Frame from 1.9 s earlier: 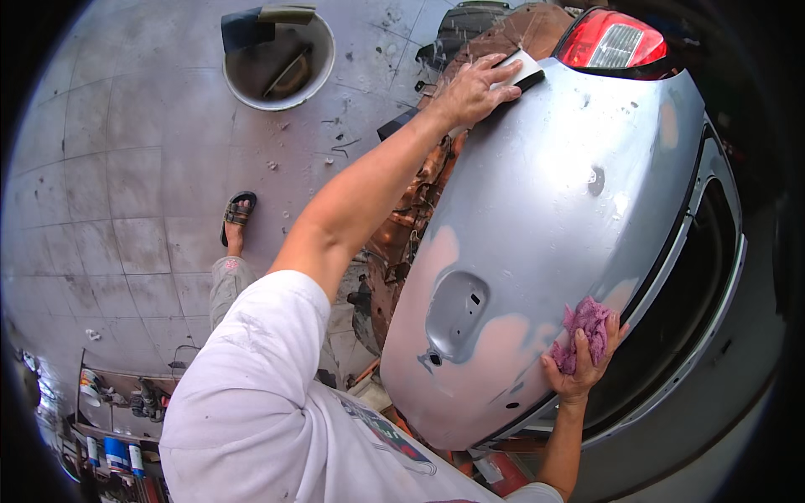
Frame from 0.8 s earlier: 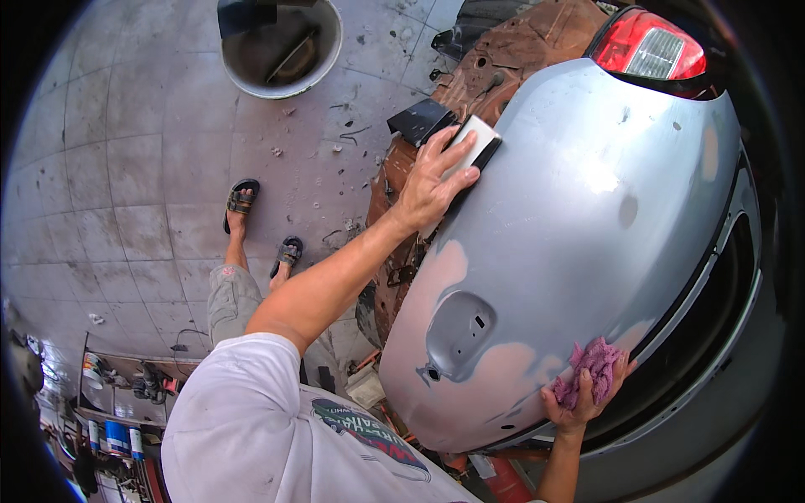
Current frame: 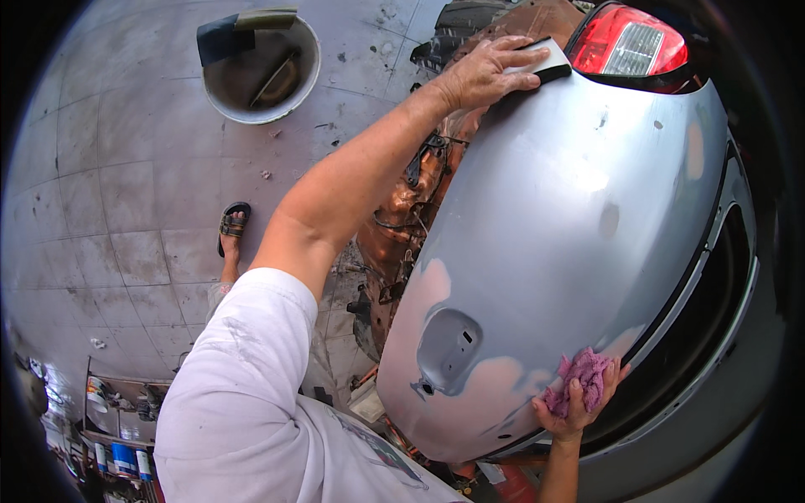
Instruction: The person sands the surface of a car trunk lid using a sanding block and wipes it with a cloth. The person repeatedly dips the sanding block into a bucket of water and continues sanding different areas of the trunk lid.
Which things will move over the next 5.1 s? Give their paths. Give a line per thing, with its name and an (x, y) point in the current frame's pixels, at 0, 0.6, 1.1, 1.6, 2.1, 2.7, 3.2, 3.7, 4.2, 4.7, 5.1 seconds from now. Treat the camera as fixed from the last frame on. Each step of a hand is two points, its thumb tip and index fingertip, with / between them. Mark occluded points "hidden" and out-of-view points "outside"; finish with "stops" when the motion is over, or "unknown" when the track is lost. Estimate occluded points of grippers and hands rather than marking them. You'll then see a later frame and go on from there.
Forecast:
black sanding block with white sandpaper: (528, 68) (452, 168) (436, 227) (505, 254) (446, 359) (412, 371) (401, 378) (384, 378) (386, 364) (401, 392) (381, 358)
pink cloth: (579, 381) (571, 384) (573, 378) (575, 350) (489, 418) (477, 439) (484, 440) (486, 437) stops
left hand: (529, 94)/(536, 62) (456, 192)/(460, 149) (441, 249)/(441, 208) (502, 273)/(520, 234) (459, 366)/(453, 336) (433, 378)/(415, 349) (415, 389)/(401, 362) (396, 388)/(387, 365) (398, 374)/(382, 351) (414, 400)/(407, 385) (394, 364)/(380, 348)
right hand: (535, 399)/(569, 382) (528, 401)/(562, 384) (532, 396)/(566, 377) (554, 361)/(570, 353) (477, 422)/(485, 420) (468, 438)/(475, 440) (474, 440)/(483, 440) (476, 438)/(488, 436) stops

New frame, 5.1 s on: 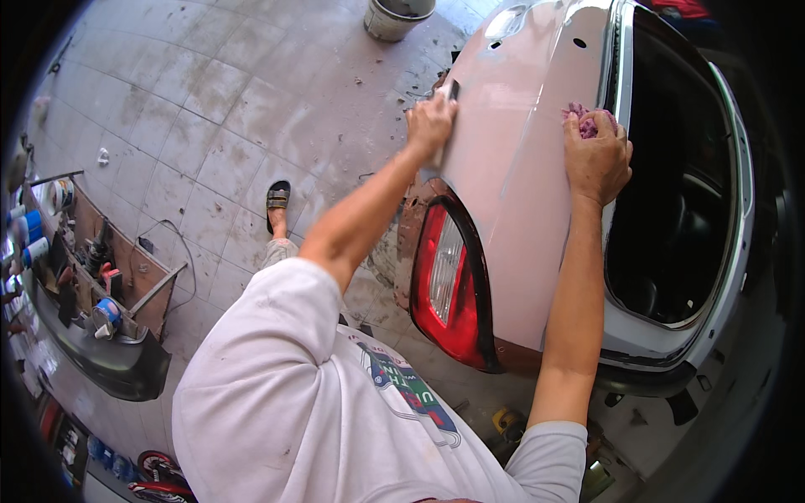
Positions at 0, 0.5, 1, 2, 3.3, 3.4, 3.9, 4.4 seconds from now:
black sanding block with white sandpaper: (443, 116) (457, 179) (470, 205) (457, 78) (520, 81) (518, 72) (503, 70) (502, 83)
pink cloth: (587, 122) (593, 135) (590, 133) (593, 134) (590, 158) (587, 155) (574, 128) (575, 121)
left hand: (458, 112)/(447, 96) (472, 190)/(459, 157) (478, 219)/(469, 176) (476, 90)/(471, 79) (536, 80)/(521, 63) (531, 75)/(523, 58) (509, 67)/(511, 60) (509, 72)/(511, 68)
right hand: (575, 119)/(587, 121) (581, 126)/(594, 131) (577, 128)/(591, 128) (570, 129)/(588, 125) (571, 149)/(585, 142) (571, 146)/(583, 139) (560, 129)/(574, 125) (559, 114)/(573, 114)

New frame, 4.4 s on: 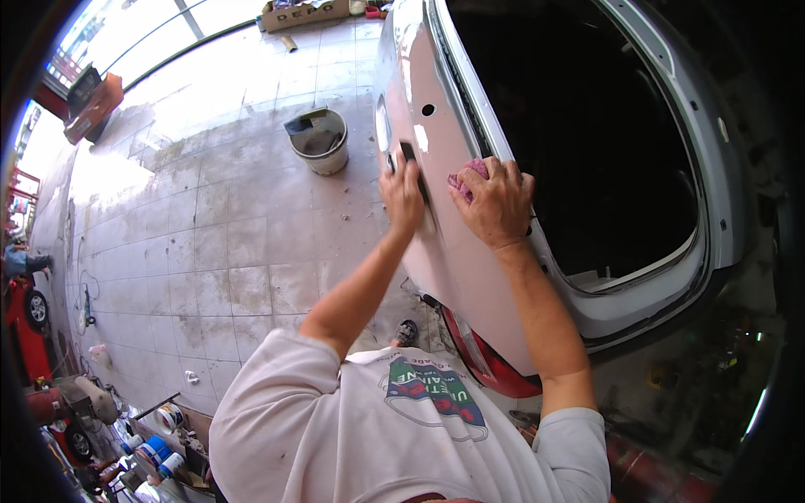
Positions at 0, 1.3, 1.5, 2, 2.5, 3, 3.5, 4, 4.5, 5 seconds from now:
black sanding block with white sandpaper: (413, 180) (401, 102) (409, 188) (412, 167) (399, 99) (403, 84) (404, 78) (417, 94) (397, 146) (387, 123)
pink cloth: (469, 177) (436, 75) (446, 82) (446, 86) (441, 78) (405, 34) (448, 53) (461, 56) (470, 56) (467, 51)
left hand: (408, 169)/(409, 160) (397, 91)/(394, 89) (412, 163)/(402, 149) (411, 144)/(410, 134) (400, 86)/(395, 80) (412, 74)/(396, 68) (414, 68)/(401, 63) (418, 84)/(403, 82) (399, 133)/(391, 129) (392, 118)/(386, 113)
right hand: (454, 186)/(463, 175) (429, 75)/(441, 72) (441, 76)/(452, 75) (444, 79)/(454, 77) (434, 74)/(445, 72) (401, 39)/(405, 31) (444, 53)/(454, 37) (452, 57)/(459, 44) stops

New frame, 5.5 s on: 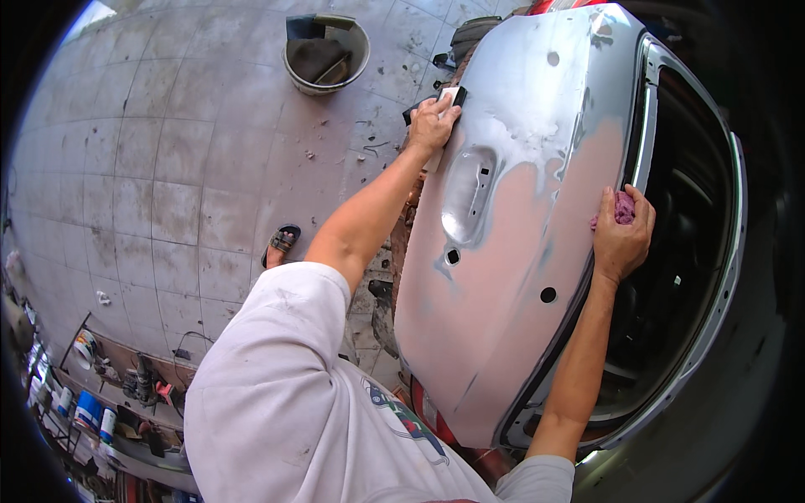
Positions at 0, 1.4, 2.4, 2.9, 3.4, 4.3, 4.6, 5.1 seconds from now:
black sanding block with white sandpaper: (444, 117) (434, 140) (418, 283) (415, 329) (398, 314) (199, 326) (238, 258) (300, 249)
pink cloth: (620, 207) (626, 195) (626, 166) (639, 148) (602, 240) (580, 253) (430, 229) (374, 214)
left hand: (457, 117)/(447, 103) (446, 144)/(449, 133) (429, 288)/(426, 269) (426, 336)/(419, 311) (403, 311)/(400, 290) (207, 313)/(214, 311) (235, 254)/(261, 214) (293, 245)/(332, 180)
right hand: (610, 190)/(627, 188) (614, 180)/(631, 178) (617, 157)/(639, 150) (626, 144)/(641, 134) (587, 237)/(607, 215) (609, 253)/(611, 232) (465, 225)/(479, 197) (682, 370)/(698, 379)

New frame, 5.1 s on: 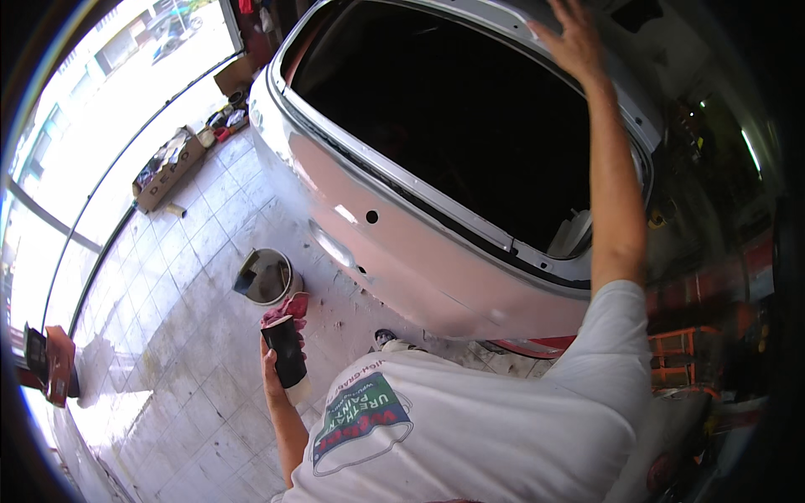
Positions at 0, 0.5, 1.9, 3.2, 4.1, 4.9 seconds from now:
black sanding block with white sandpaper: (287, 355) (250, 373) (273, 293) (235, 239) (329, 167) (329, 167)
pink cloth: (292, 311) (264, 369) hidden (329, 302) (307, 269) (308, 287)
left hand: (270, 353)/(270, 321) (243, 370)/(240, 357) (278, 293)/(278, 294) (266, 237)/(275, 212) (317, 245)/(335, 254) (306, 249)/(310, 253)
right hand: (517, 34)/(537, 4) (569, 52)/(569, 37) (318, 367)/(320, 370) (342, 281)/(338, 279) (295, 253)/(307, 246) (326, 296)/(334, 284)

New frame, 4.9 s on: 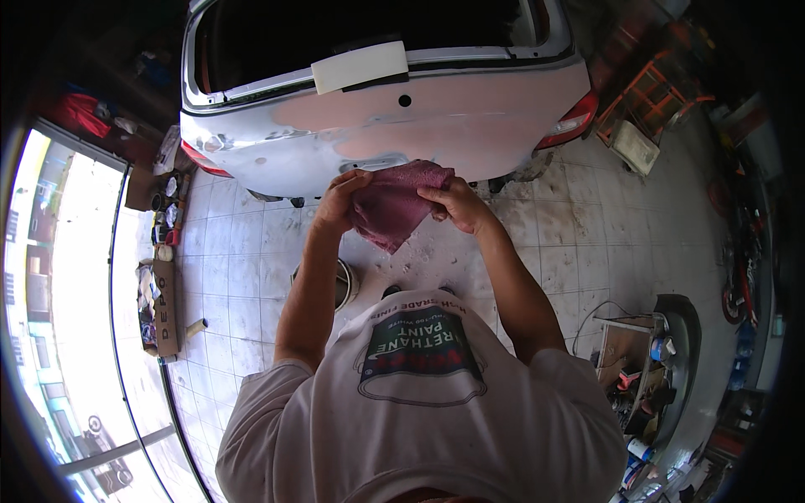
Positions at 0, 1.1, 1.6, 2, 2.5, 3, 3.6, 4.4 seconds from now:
pink cloth: (395, 202) (440, 185) (411, 211) (390, 186) (399, 186) (399, 185) (389, 213) (399, 212)
left hand: (366, 175)/(372, 176) (482, 236)/(485, 228) (423, 179)/(416, 152) (394, 174)/(392, 153) (414, 183)/(410, 160) (408, 176)/(404, 153) (336, 179)/(344, 187) (381, 196)/(375, 182)
right hand: (420, 190)/(412, 182) (454, 150)/(427, 154) (446, 155)/(401, 143) (425, 147)/(386, 146) (433, 137)/(392, 148) (425, 133)/(372, 146) (398, 136)/(357, 165) (382, 178)/(359, 172)

